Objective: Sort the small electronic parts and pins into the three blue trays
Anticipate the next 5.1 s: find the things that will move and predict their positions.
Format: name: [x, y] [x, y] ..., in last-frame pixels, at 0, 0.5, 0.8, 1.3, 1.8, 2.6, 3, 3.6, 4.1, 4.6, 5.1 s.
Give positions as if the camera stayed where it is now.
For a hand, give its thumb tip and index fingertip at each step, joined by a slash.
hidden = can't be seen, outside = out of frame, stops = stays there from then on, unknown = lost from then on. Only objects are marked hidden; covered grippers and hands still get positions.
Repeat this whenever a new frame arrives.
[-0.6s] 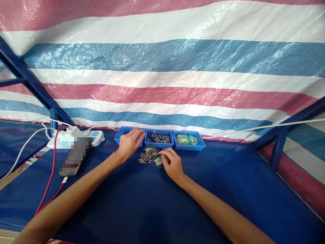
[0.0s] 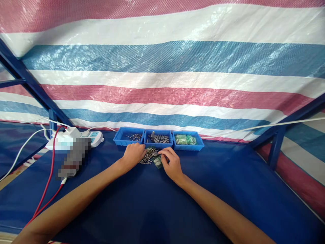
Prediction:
left hand: [147, 149]/[142, 150] [153, 148]/[154, 148] [155, 149]/[154, 145] [155, 153]/[151, 157] [156, 154]/[152, 159] [156, 154]/[155, 157] [156, 155]/[155, 159] [156, 157]/[155, 159] [157, 156]/[154, 158] [154, 156]/[153, 158] [155, 156]/[153, 161]
right hand: [163, 155]/[158, 154] [165, 152]/[165, 142] [164, 153]/[162, 155] [163, 154]/[163, 156] [162, 154]/[163, 158] [161, 154]/[162, 157] [161, 155]/[162, 159] [162, 155]/[160, 159] [162, 155]/[159, 158] [160, 157]/[157, 156] [161, 156]/[159, 159]

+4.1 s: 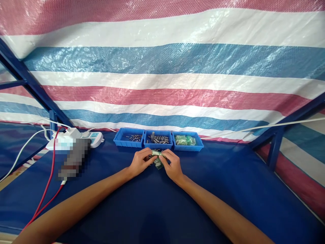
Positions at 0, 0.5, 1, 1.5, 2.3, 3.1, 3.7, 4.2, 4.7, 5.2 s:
small green circuit board in clear bag: [157, 154] [154, 155] [156, 154] [156, 155] [162, 145] [179, 138] [181, 139] hidden hidden hidden
left hand: [156, 157]/[154, 158] [154, 157]/[153, 158] [154, 157]/[153, 161] [154, 156]/[156, 153] [152, 153]/[152, 145] [152, 153]/[154, 150] [152, 153]/[154, 150] [152, 153]/[154, 150] [152, 153]/[154, 150] [155, 155]/[155, 153]
right hand: [161, 156]/[159, 159] [159, 158]/[157, 156] [160, 156]/[159, 159] [161, 157]/[159, 160] [168, 146]/[168, 153] [181, 140]/[183, 142] [158, 159]/[157, 155] [160, 156]/[158, 155] stops

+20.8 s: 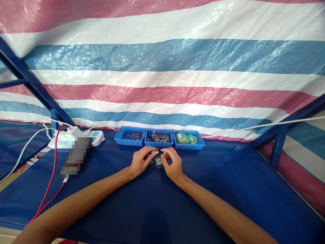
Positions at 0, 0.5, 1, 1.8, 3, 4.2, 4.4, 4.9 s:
small silver metal sleeve: hidden hidden hidden hidden [158, 152] [161, 124] [159, 127] [159, 128]
right hand: [164, 155]/[160, 151] [162, 155]/[160, 151] [163, 155]/[160, 151] [162, 156]/[160, 152] [162, 154]/[159, 151] [158, 121]/[157, 121] [156, 126]/[155, 127] [157, 127]/[155, 128]

